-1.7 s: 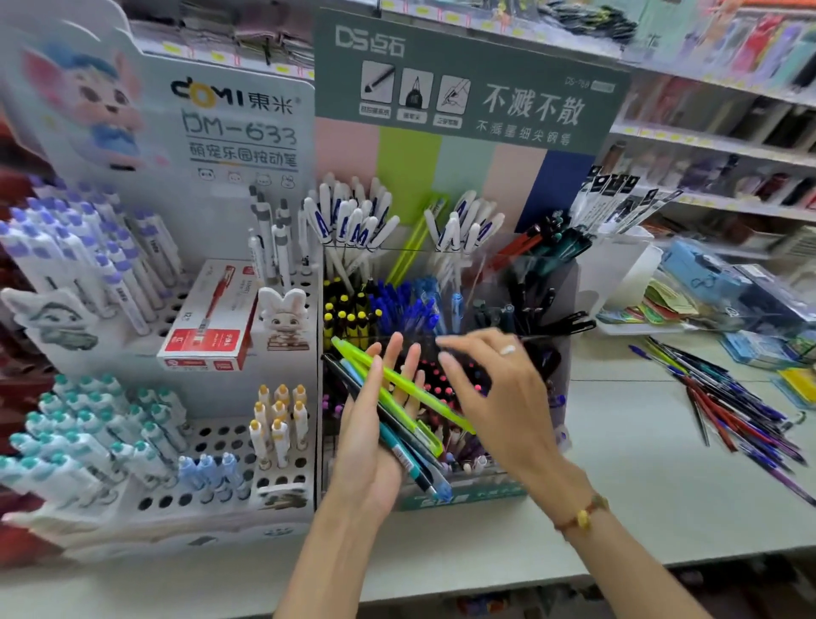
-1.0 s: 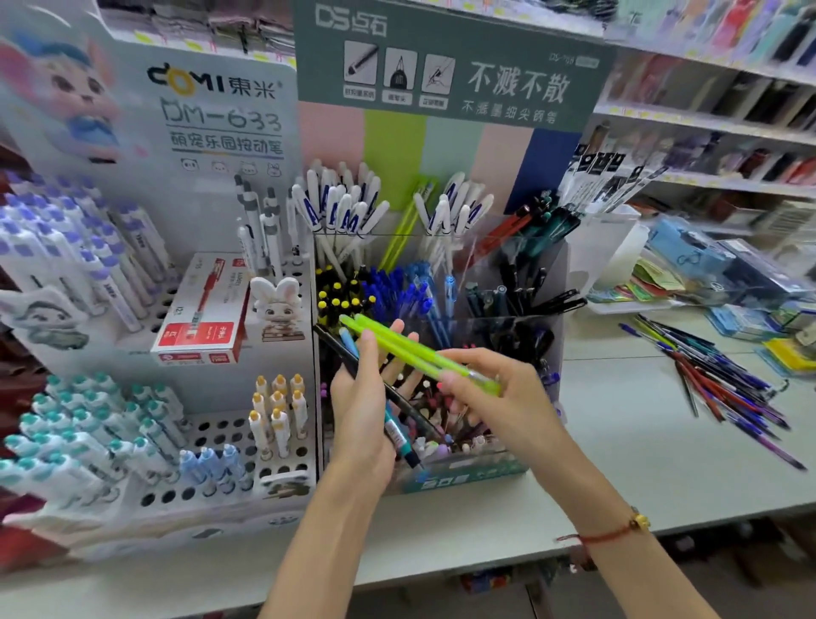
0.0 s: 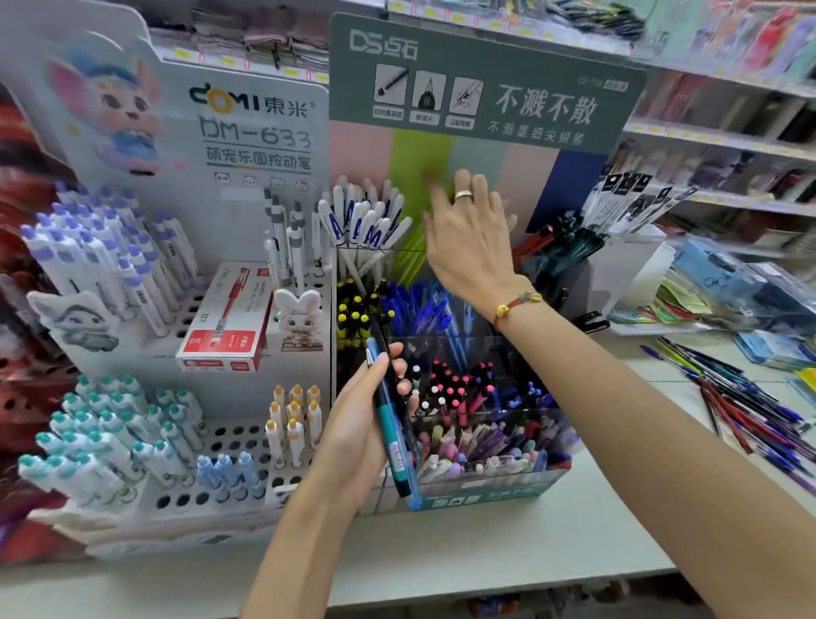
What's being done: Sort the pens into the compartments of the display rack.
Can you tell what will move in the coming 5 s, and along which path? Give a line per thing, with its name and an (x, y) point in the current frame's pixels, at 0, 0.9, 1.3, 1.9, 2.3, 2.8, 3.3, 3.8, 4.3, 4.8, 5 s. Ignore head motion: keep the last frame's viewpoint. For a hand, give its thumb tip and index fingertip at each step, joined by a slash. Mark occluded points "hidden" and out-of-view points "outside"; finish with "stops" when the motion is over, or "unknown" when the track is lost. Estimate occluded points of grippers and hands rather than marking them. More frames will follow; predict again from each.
slim black pen: (386, 364) (571, 342) (591, 318) hidden hidden hidden hidden hidden hidden hidden hidden
light blue pen: (395, 434) (467, 422) (525, 411) (513, 360) (509, 303) (467, 322) (467, 322) (467, 322) hidden hidden hidden
teal pen with black grip: (389, 431) (483, 423) (521, 416) (506, 365) (421, 345) (378, 336) (609, 353) (630, 377) (630, 226) (571, 241) hidden
left hand: (388, 353)/(411, 344) (480, 355)/(506, 355) (509, 355)/(523, 341) (472, 336)/(500, 332) (386, 338)/(414, 336) (334, 349)/(360, 335) (453, 380)/(465, 367) (463, 394)/(476, 389) (469, 337)/(485, 289) (469, 342)/(490, 290) (514, 337)/(530, 298)
right hand: (433, 210)/(436, 172) (632, 301)/(639, 291) (583, 304)/(588, 293) (547, 359)/(540, 356) (519, 281)/(532, 279) (476, 313)/(487, 278) (638, 350)/(626, 344) (673, 377)/(689, 365) (666, 218)/(670, 206) (567, 263)/(578, 211) (608, 302)/(613, 262)

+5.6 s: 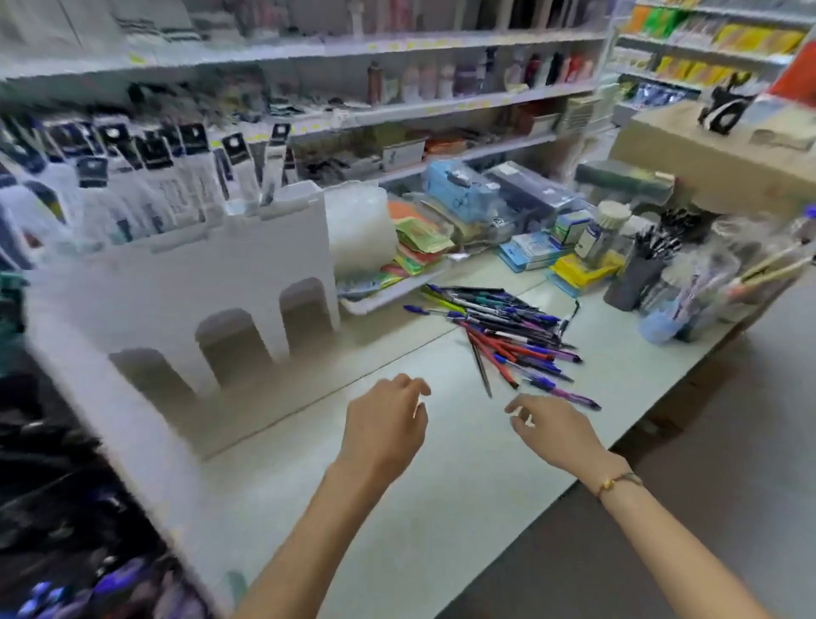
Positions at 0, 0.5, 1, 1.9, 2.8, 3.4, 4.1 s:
slim black pen: hidden (571, 336) (571, 336) (571, 336) (413, 503) (130, 536) outside
purple pen with black grip: (573, 397) (533, 389) (506, 366) (452, 318) (331, 393) outside outside
blue and clear pens: hidden (529, 362) (493, 378) (442, 331) (328, 419) outside outside
red pens: (504, 350) (504, 350) (482, 364) (451, 375) (358, 465) outside outside
red pen: (498, 365) (498, 365) (488, 379) (465, 410) (352, 559) outside outside
slim black pen: (479, 365) (479, 365) (490, 370) (460, 370) (334, 489) outside outside
left hand: (419, 395)/(429, 380) (471, 367)/(501, 344) (474, 382)/(477, 349) (462, 357)/(461, 368) (359, 438)/(365, 450) outside outside
right hand: (510, 416)/(502, 408) (544, 400)/(532, 386) (512, 376)/(498, 356) (522, 372)/(511, 362) (431, 504)/(431, 505) (156, 502)/(154, 484) outside

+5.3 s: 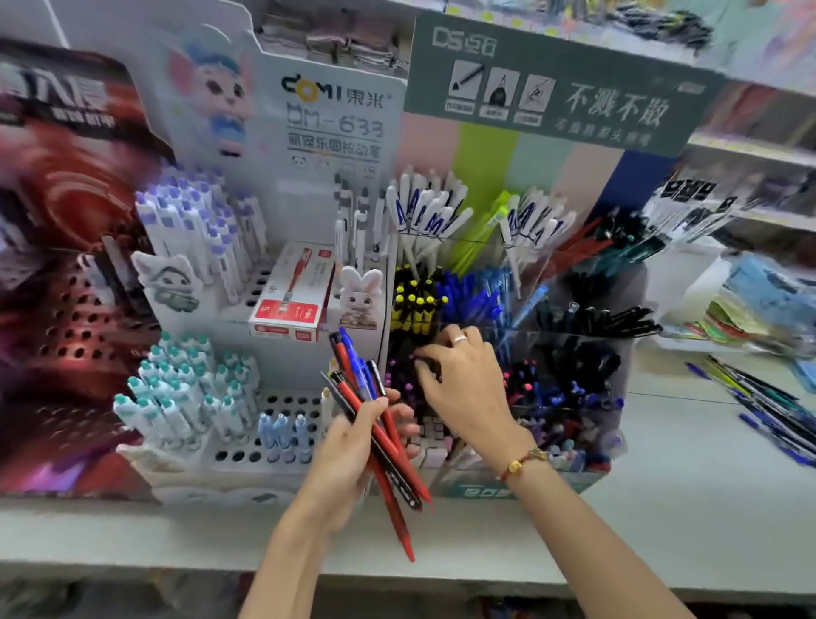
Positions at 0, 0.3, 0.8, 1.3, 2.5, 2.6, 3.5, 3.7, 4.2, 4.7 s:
blue and clear pens: (358, 370) (426, 366) (510, 348) (626, 360) (479, 281) (477, 278) (464, 294) hidden hidden hidden
red pens: (386, 431) (427, 444) (495, 425) (553, 421) (434, 381) (429, 380) (448, 379) (488, 392) (617, 358) (726, 208)
red pen: (393, 508) (410, 513) (456, 488) (504, 491) (420, 453) (417, 453) (422, 457) (438, 476) (487, 464) (510, 390)
slim black pen: (371, 440) (415, 455) (475, 447) (530, 441) (415, 404) (410, 398) (424, 402) (462, 407) (535, 399) (520, 344)
left hand: (389, 394)/(404, 391) (448, 404)/(449, 425) (521, 381)/(515, 410) (588, 394)/(584, 410) (439, 335)/(448, 347) (435, 334)/(444, 342) (470, 339)/(480, 344) (526, 371)/(530, 390) (605, 376)/(615, 392) (554, 291)/(579, 303)
right hand: (418, 361)/(421, 356) (419, 352)/(411, 341) (505, 341)/(498, 372) (637, 344)/(624, 343) (461, 287)/(490, 293) (468, 290)/(486, 248) (484, 289)/(480, 276) (493, 325)/(480, 353) (623, 321)/(616, 336) (751, 182)/(728, 218)

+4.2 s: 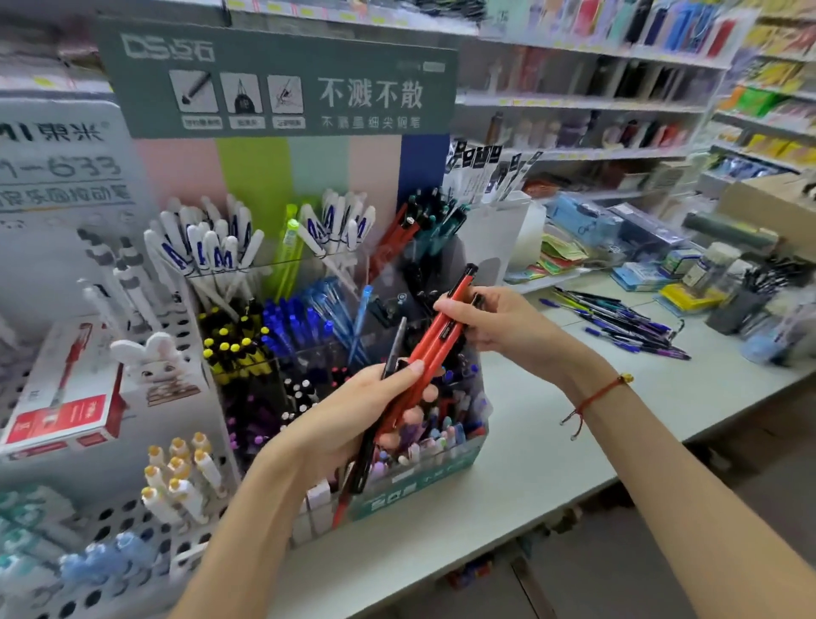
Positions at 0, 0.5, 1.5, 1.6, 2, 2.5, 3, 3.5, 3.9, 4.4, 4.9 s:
red pens: (433, 345) (478, 179) (399, 225) (399, 225) hidden hidden hidden hidden hidden hidden hidden
red pen: (347, 495) (358, 406) (377, 388) (379, 399) (450, 192) (397, 229) hidden hidden hidden hidden hidden
slim black pen: (377, 408) (353, 356) (361, 365) (365, 370) (315, 345) (336, 327) (391, 294) (466, 271) (440, 297) hidden hidden
left hand: (430, 364)/(448, 373) (370, 293)/(397, 296) (386, 310)/(408, 297) (397, 316)/(422, 304) (304, 300)/(334, 324) (321, 302)/(344, 318) (381, 276)/(405, 282) (410, 325)/(421, 291) (407, 331)/(421, 285) (569, 312)/(571, 298) (594, 325)/(587, 311)
right hand: (433, 305)/(434, 320) (496, 149)/(485, 187) (372, 301)/(358, 302) (383, 306)/(371, 304) (504, 138)/(496, 129) (421, 205)/(417, 192) (454, 251)/(441, 243) (496, 234)/(503, 218) (448, 308)/(449, 260) (610, 358)/(600, 360) (625, 352)/(634, 328)

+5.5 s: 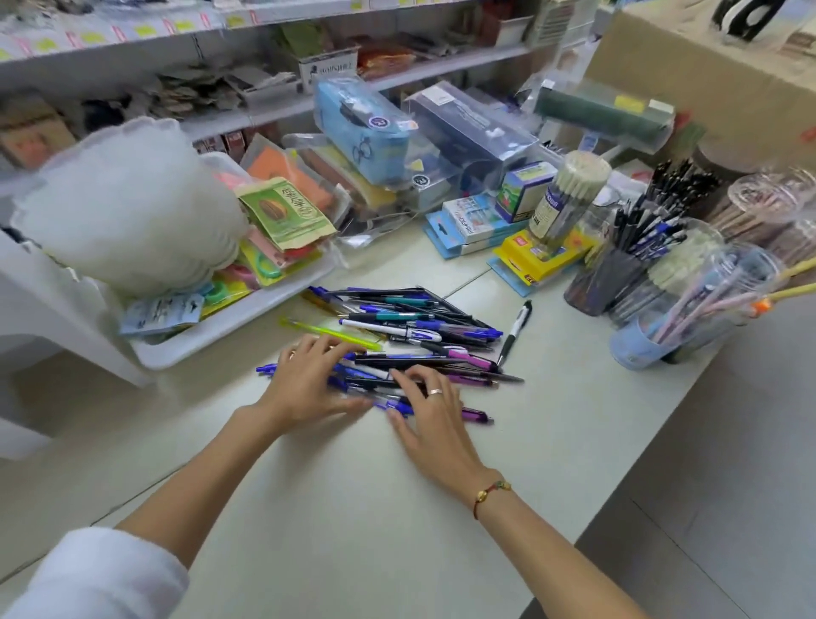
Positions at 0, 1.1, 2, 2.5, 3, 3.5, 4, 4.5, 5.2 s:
purple pen with black grip: (464, 413) (390, 436) (252, 460) (157, 557) outside outside hidden hidden hidden
blue pen with black grip: hidden (260, 413) (103, 506) (103, 506) (103, 506) (187, 568) outside hidden outside
blue and clear pen: (274, 369) (274, 369) (274, 369) (233, 425) outside outside hidden hidden hidden
slim black pen: hidden (405, 386) (263, 400) (154, 488) outside outside hidden hidden hidden
bunch of black, white and blue pens: (370, 382) (363, 421) (212, 451) (101, 571) outside outside hidden hidden hidden
left hand: (373, 398)/(366, 347) (350, 433)/(355, 390) (221, 461)/(214, 458) (121, 578)/(110, 592) outside outside unknown
right hand: (393, 406)/(395, 370) (397, 439)/(380, 417) (392, 406)/(369, 371) (278, 392)/(277, 382) (107, 520)/(121, 514) outside outside unknown

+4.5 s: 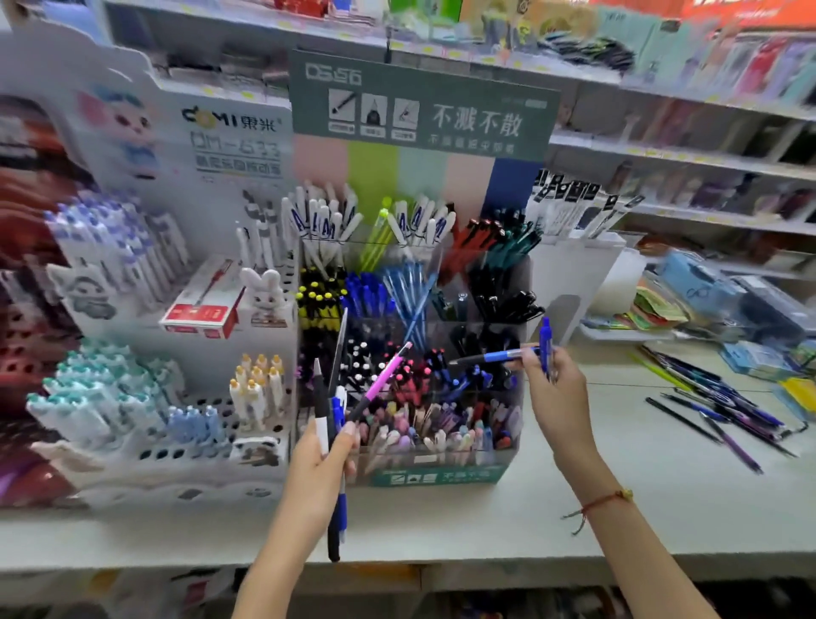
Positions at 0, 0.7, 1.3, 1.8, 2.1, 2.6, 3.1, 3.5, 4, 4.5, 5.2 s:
purple pen with black grip: (381, 380) (347, 362) (399, 375) (366, 333) (328, 335) (300, 371) hidden hidden hidden hidden hidden
blue pen with black grip: (495, 356) (474, 377) hidden hidden hidden hidden hidden hidden hidden hidden hidden
blue and clear pen: (546, 347) (498, 355) (467, 342) (436, 316) (377, 321) (328, 338) (358, 335) (541, 314) (610, 321) (542, 267) (508, 292)
slim black pen: (338, 357) (315, 334) (375, 348) (288, 313) (250, 324) (261, 336) (300, 326) (510, 289) (529, 311) (520, 297) (498, 308)
bunch of black, white and blue pens: (330, 459) (293, 437) (343, 441) (254, 413) (215, 428) (234, 438) (259, 434) (382, 398) (463, 363) (436, 376) (439, 378)
left hand: (355, 420)/(359, 430) (317, 398)/(321, 412) (372, 408)/(372, 426) (284, 380)/(289, 395) (248, 393)/(246, 412) (261, 401)/(285, 394) (288, 399)/(302, 409) (416, 370)/(420, 378) (476, 290)/(475, 308) (444, 341)/(453, 325) (453, 337)/(465, 327)
right hand: (528, 346)/(519, 352) (478, 359)/(483, 383) (440, 338)/(430, 340) (416, 311)/(420, 308) (362, 318)/(373, 305) (324, 340)/(328, 337) (321, 323)/(312, 335) (506, 280)/(483, 279) (551, 316)/(541, 308) (535, 272)/(538, 278) (506, 303)/(516, 284)

